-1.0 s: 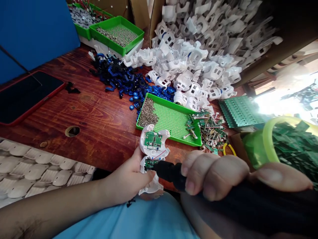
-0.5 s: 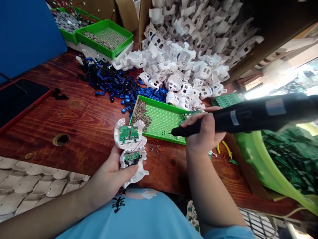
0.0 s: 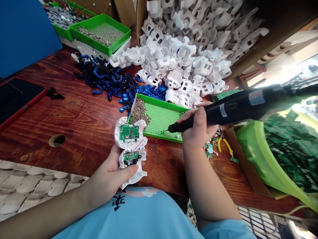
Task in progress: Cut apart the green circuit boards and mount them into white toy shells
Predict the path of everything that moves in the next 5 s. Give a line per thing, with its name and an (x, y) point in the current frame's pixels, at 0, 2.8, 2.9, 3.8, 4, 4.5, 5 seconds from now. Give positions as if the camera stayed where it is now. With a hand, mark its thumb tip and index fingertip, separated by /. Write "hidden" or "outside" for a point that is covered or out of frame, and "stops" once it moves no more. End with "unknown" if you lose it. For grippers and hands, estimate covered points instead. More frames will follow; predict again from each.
black electric screwdriver: (236, 108) outside stops
white toy robot shell with wired boards: (131, 149) (162, 203) (165, 206) (183, 235) (184, 238) (181, 236) (194, 231)
left hand: (139, 160)/(136, 140) (172, 220)/(164, 186) (176, 227)/(167, 188) outside/(184, 209) outside/(187, 210) outside/(183, 228) (169, 221)/(198, 217)
right hand: (200, 109)/(200, 108) (252, 213)/outside (228, 233)/outside outside outside outside (203, 238)/(209, 237)

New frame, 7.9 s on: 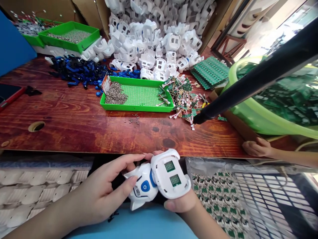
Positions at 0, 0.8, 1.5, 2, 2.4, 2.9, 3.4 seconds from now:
white toy robot shell with wired boards: (158, 179) (159, 181) (154, 192) (159, 194) (154, 198) (148, 197) (157, 199)
left hand: (134, 177)/(146, 155) (134, 172)/(145, 158) (126, 167)/(132, 155) (124, 174)/(136, 164) (141, 186)/(152, 183) (149, 183)/(151, 182) (110, 154)/(117, 141)
right hand: (168, 208)/(159, 153) (171, 212)/(159, 154) (182, 201)/(146, 159) (181, 185)/(139, 169) unknown

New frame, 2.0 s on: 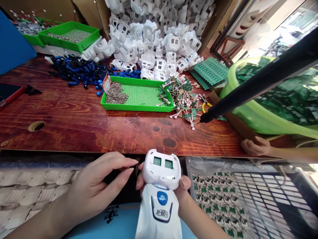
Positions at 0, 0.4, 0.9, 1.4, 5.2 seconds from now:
white toy robot shell with wired boards: (161, 193) (155, 196) (150, 196) (159, 197) hidden
left hand: (125, 173)/(137, 163) (143, 185)/(154, 182) (151, 181)/(152, 181) (111, 153)/(119, 140) (128, 170)/(142, 165)

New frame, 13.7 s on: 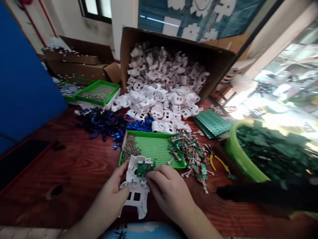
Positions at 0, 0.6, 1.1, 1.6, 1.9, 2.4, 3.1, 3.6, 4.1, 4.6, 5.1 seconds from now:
white toy robot shell: (135, 186) (134, 189) (125, 169) (130, 193) (124, 219) (130, 200) (135, 201) (133, 200) (109, 210) (100, 218) (98, 218)
green circuit board: (145, 168) (164, 160) (156, 160) (165, 151) (140, 156) (156, 155) (137, 181) (136, 180) (129, 199) (121, 200) (121, 198)
left hand: (133, 183)/(130, 161) (135, 190)/(135, 165) (126, 175)/(118, 152) unknown
right hand: (150, 179)/(146, 177) (167, 176)/(163, 171) (160, 170)/(160, 166) (167, 161)/(168, 159) (147, 167)/(146, 164) (159, 171)/(156, 168) (144, 193)/(140, 190) (143, 192)/(139, 190) (144, 213)/(140, 209) (133, 206)/(136, 204) (132, 204)/(132, 200)

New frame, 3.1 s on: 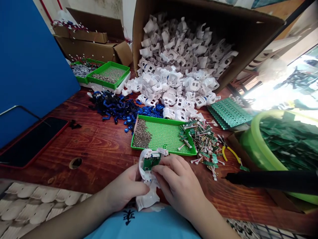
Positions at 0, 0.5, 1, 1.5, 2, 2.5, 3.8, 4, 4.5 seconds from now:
white toy robot shell: (149, 178) (148, 177) (125, 182) (118, 187) (117, 187) (117, 188) (142, 181) (142, 181) (140, 184)
green circuit board: (152, 161) (150, 160) (145, 175) (136, 176) (135, 174) (133, 174) (144, 164) stops
left hand: (150, 192)/(160, 168) (147, 188)/(157, 159) (127, 172)/(147, 165) (125, 170)/(143, 165) (125, 173)/(139, 167) (124, 179)/(139, 168) (146, 170)/(146, 155) (146, 170)/(146, 155) (143, 171)/(142, 155)
right hand: (158, 172)/(154, 169) (157, 171)/(153, 169) (160, 188)/(155, 185) (148, 182)/(150, 180) (147, 180)/(146, 177) (144, 179)/(145, 177) (152, 166)/(154, 159) (152, 165)/(153, 159) (154, 172)/(149, 160)

